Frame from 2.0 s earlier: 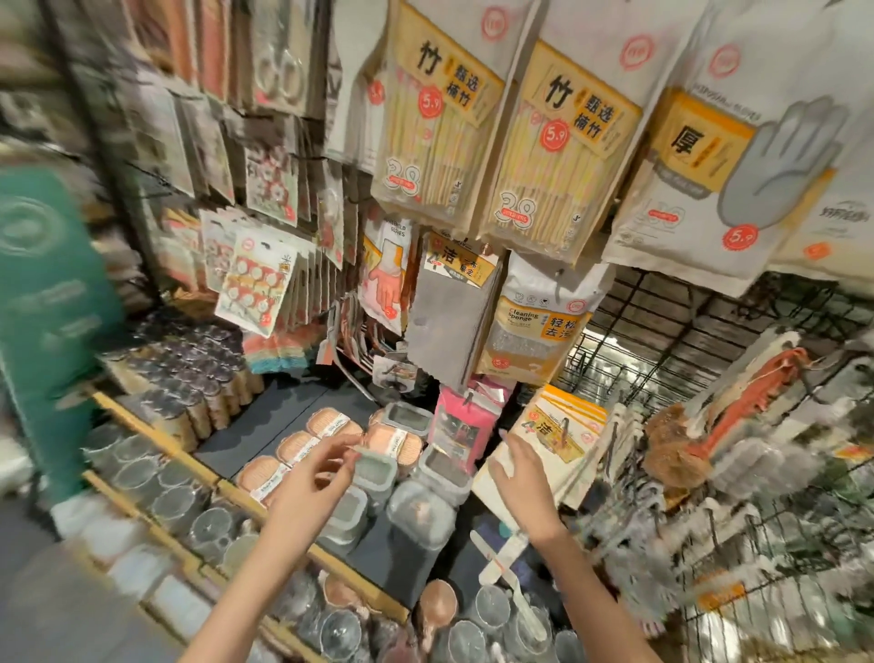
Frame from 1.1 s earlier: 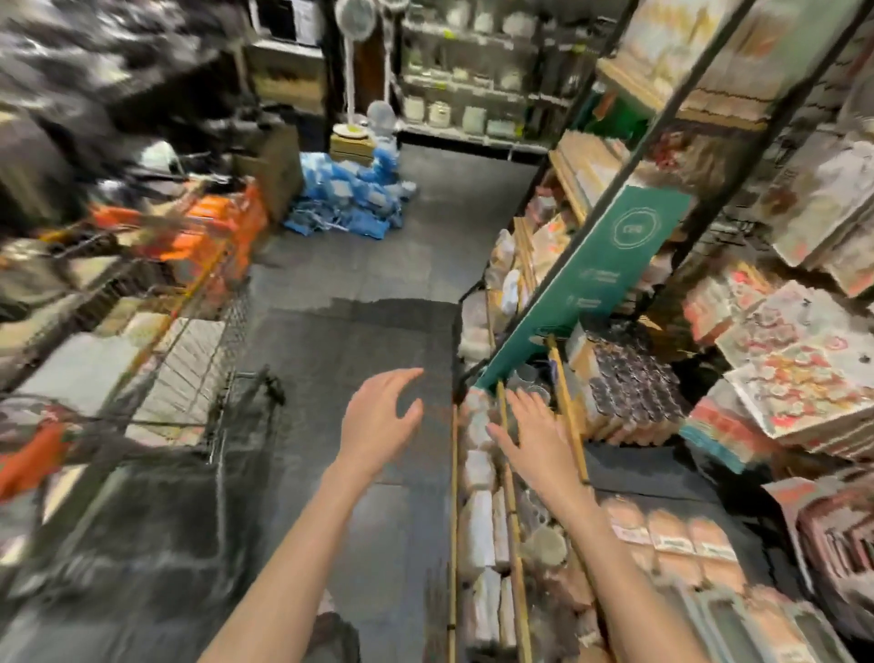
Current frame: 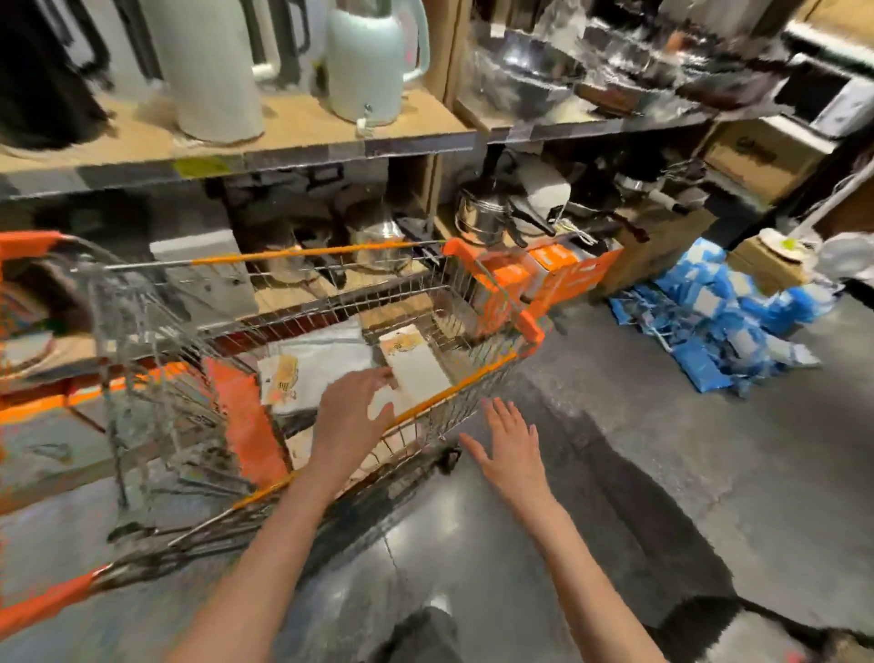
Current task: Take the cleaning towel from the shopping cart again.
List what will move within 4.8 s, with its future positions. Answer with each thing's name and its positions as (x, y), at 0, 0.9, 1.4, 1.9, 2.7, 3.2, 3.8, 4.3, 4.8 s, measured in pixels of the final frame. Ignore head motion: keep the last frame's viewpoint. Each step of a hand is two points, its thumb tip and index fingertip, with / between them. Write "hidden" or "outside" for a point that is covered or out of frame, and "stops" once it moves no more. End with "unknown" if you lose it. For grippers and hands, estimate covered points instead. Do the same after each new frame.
white cleaning towel pack with yellow label: (414, 366) (414, 366) (414, 366) (411, 376) (404, 332) (364, 422) (375, 448) stops
left hand: (390, 402)/(388, 369) (365, 332)/(354, 321) (364, 340)/(351, 335) (355, 336)/(342, 326) (337, 336)/(319, 320) (318, 414)/(304, 385) (329, 469)/(307, 443) (328, 474)/(304, 444) (330, 474)/(312, 449)
right hand: (466, 431)/(486, 393) (414, 334)/(421, 316) (406, 353)/(412, 336) (415, 355)/(416, 337) (394, 325)/(378, 306) (336, 419)/(317, 410) (349, 456)/(322, 429) (350, 455)/(325, 437) (351, 456)/(329, 441)

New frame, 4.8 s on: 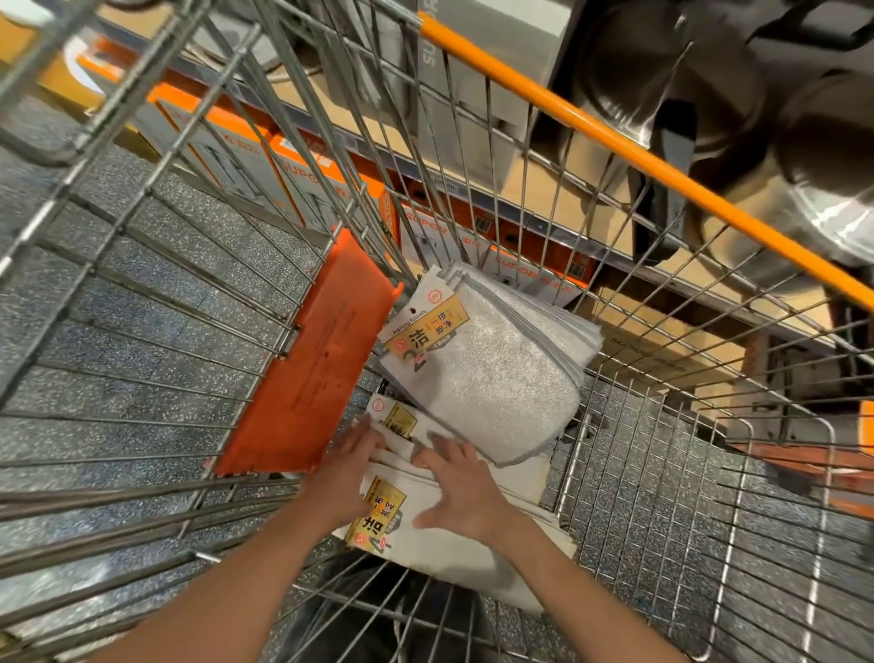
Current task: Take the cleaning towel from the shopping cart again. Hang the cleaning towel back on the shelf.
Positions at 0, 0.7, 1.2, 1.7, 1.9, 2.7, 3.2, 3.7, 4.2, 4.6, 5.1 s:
white cleaning towel pack with yellow label: (451, 536) (485, 523) (602, 508) (706, 580) outside hidden hidden hidden hidden hidden hidden
left hand: (370, 507)/(385, 447) (430, 437)/(436, 336) (526, 376)/(428, 245) (741, 485)/(543, 208) unknown
right hand: (410, 523)/(411, 460) (453, 484)/(471, 397) (596, 420)/(645, 312) (727, 458)/(717, 304) (853, 531)/(751, 347) unknown

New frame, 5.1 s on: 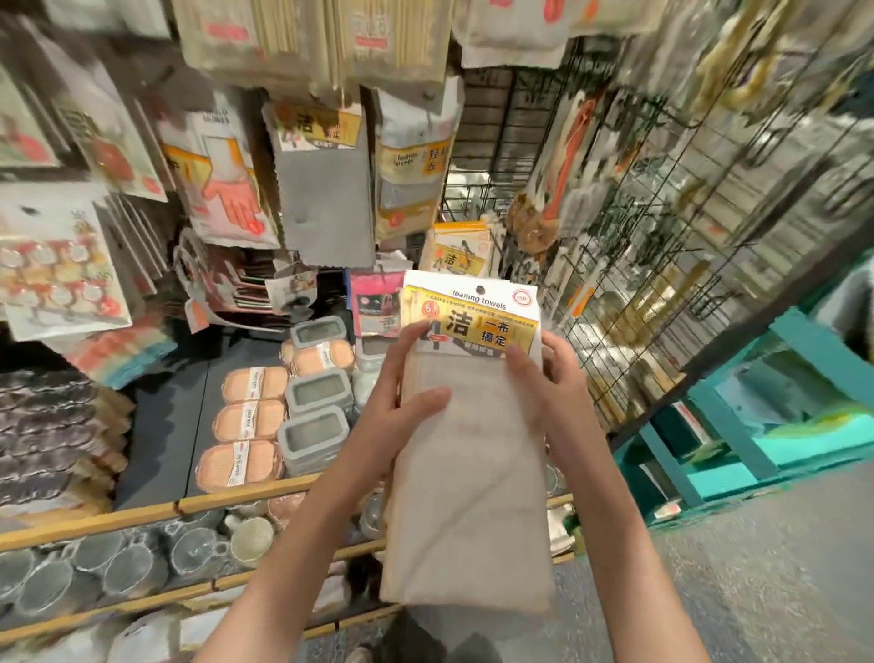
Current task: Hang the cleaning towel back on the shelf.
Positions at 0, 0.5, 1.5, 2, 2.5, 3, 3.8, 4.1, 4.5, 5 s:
white cleaning towel pack with yellow label: (468, 444) (561, 347) (510, 298) (504, 294) (501, 323) (491, 302) (493, 315) stops
white cleaning towel pack with orange stitching: hidden hidden (454, 281) (451, 274) (449, 300) (439, 306) (446, 306) (450, 305) (452, 307) (458, 304)
left hand: (450, 390)/(436, 321) (545, 307)/(526, 243) (492, 265)/(449, 225) (474, 267)/(444, 230) (445, 286)/(417, 246) (423, 295)/(398, 254) (435, 293)/(404, 255) (439, 292)/(408, 255) (439, 296)/(410, 257) (445, 293)/(418, 254)
right hand: (503, 343)/(516, 330) (558, 264)/(578, 248) (509, 229)/(524, 213) (505, 249)/(516, 204) (508, 281)/(512, 245) (497, 271)/(499, 238) (495, 279)/(503, 249) stops

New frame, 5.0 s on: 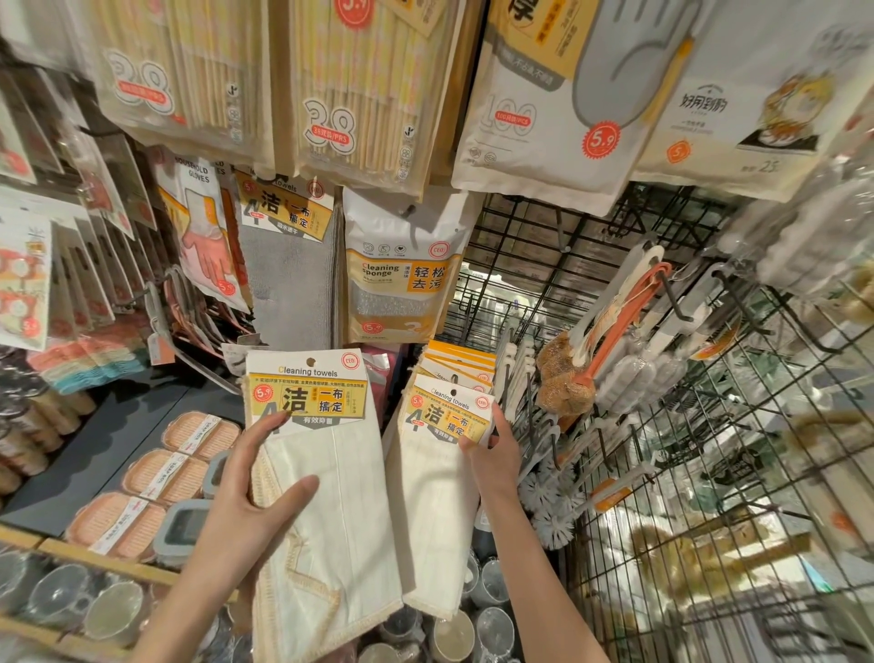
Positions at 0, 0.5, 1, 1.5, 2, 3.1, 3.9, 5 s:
white cleaning towel pack with yellow label: (437, 495) (438, 497) (439, 491) (441, 475) (434, 438) (415, 418) (406, 414) hidden
white cleaning towel pack with orange stitching: (321, 503) (319, 499) (317, 495) (304, 498) (301, 499) (288, 503) (268, 548) (426, 495)
white cleaning towel pack with yellow label: hidden hidden hidden hidden hidden hidden (193, 445) (275, 540)
left hand: (319, 475)/(292, 412) (316, 475)/(291, 410) (317, 473)/(292, 408) (305, 477)/(280, 412) (300, 477)/(272, 409) (297, 476)/(266, 409) (270, 516)/(209, 413) (268, 497)/(230, 423)
right hand: (462, 441)/(493, 402) (464, 444)/(495, 406) (464, 441)/(493, 404) (467, 436)/(497, 405) (466, 422)/(496, 410) (421, 402)/(454, 380) (327, 444)/(347, 418) (458, 446)/(481, 409)

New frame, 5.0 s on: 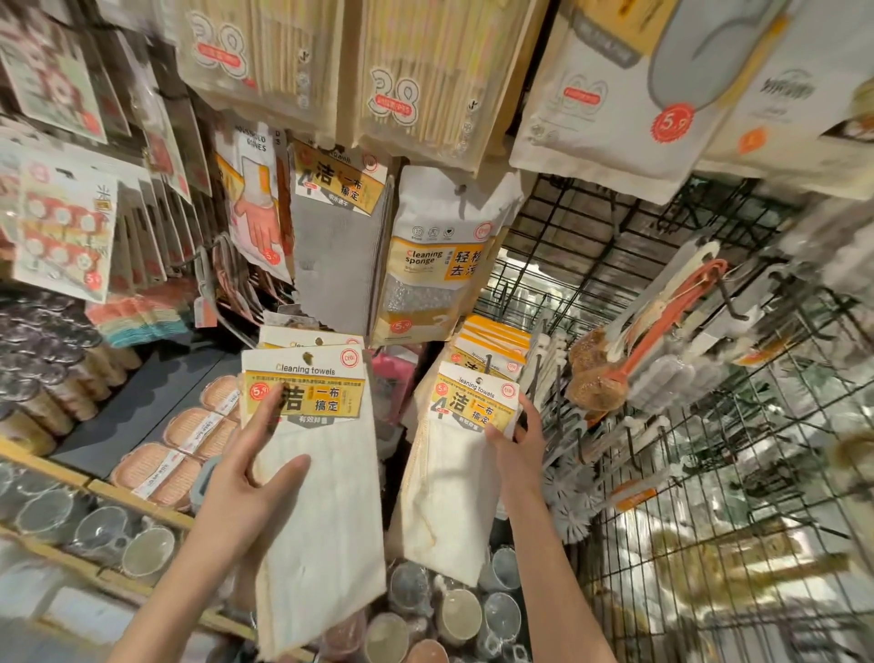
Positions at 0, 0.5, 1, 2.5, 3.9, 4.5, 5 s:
white cleaning towel pack with orange stitching: (453, 472) (461, 465) (462, 453) (459, 401) (481, 370) hidden hidden
white cleaning towel pack with yellow label: (314, 495) (317, 501) (316, 509) (336, 494) (428, 498) (450, 464) (459, 466)
white cleaning towel pack with yellow label: (311, 339) (314, 341) (316, 350) (330, 333) (326, 474) (314, 460) (323, 455)
left hand: (309, 455)/(279, 381) (309, 461)/(283, 382) (310, 472)/(285, 397) (318, 449)/(294, 373) (320, 452)/(314, 396) (296, 436)/(288, 382) (308, 433)/(300, 378)
right hand: (487, 429)/(513, 394) (492, 426)/(518, 396) (491, 425)/(518, 392) (472, 390)/(503, 359) (479, 417)/(502, 384) (497, 416)/(516, 388) (506, 417)/(524, 393)

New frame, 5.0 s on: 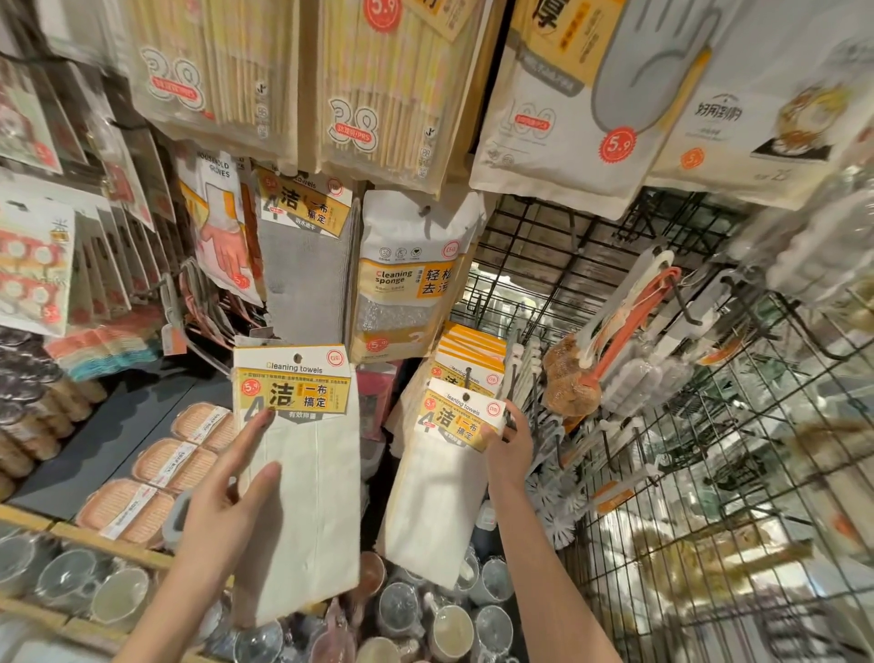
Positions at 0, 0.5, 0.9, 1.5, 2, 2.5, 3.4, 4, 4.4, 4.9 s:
white cleaning towel pack with yellow label: (440, 481) (451, 451) (450, 436) (438, 423) (437, 419) (456, 385) hidden hidden hidden hidden
white cleaning towel pack with yellow label: (298, 483) (295, 486) (301, 483) (297, 482) (319, 486) (384, 520) (439, 455) (440, 449) (427, 455) (434, 459)
left hand: (281, 461)/(271, 405) (279, 464)/(271, 406) (285, 462)/(274, 405) (282, 463)/(273, 406) (310, 465)/(301, 409) (361, 498)/(376, 442) (353, 487)/(375, 465) (347, 499)/(367, 482) (337, 500)/(358, 484) (420, 448)/(439, 409)
right hand: (484, 429)/(501, 404) (483, 412)/(496, 390) (473, 419)/(492, 406) (433, 404)/(462, 370) (442, 397)/(465, 367) (422, 415)/(418, 401) (475, 408)/(470, 397) stops

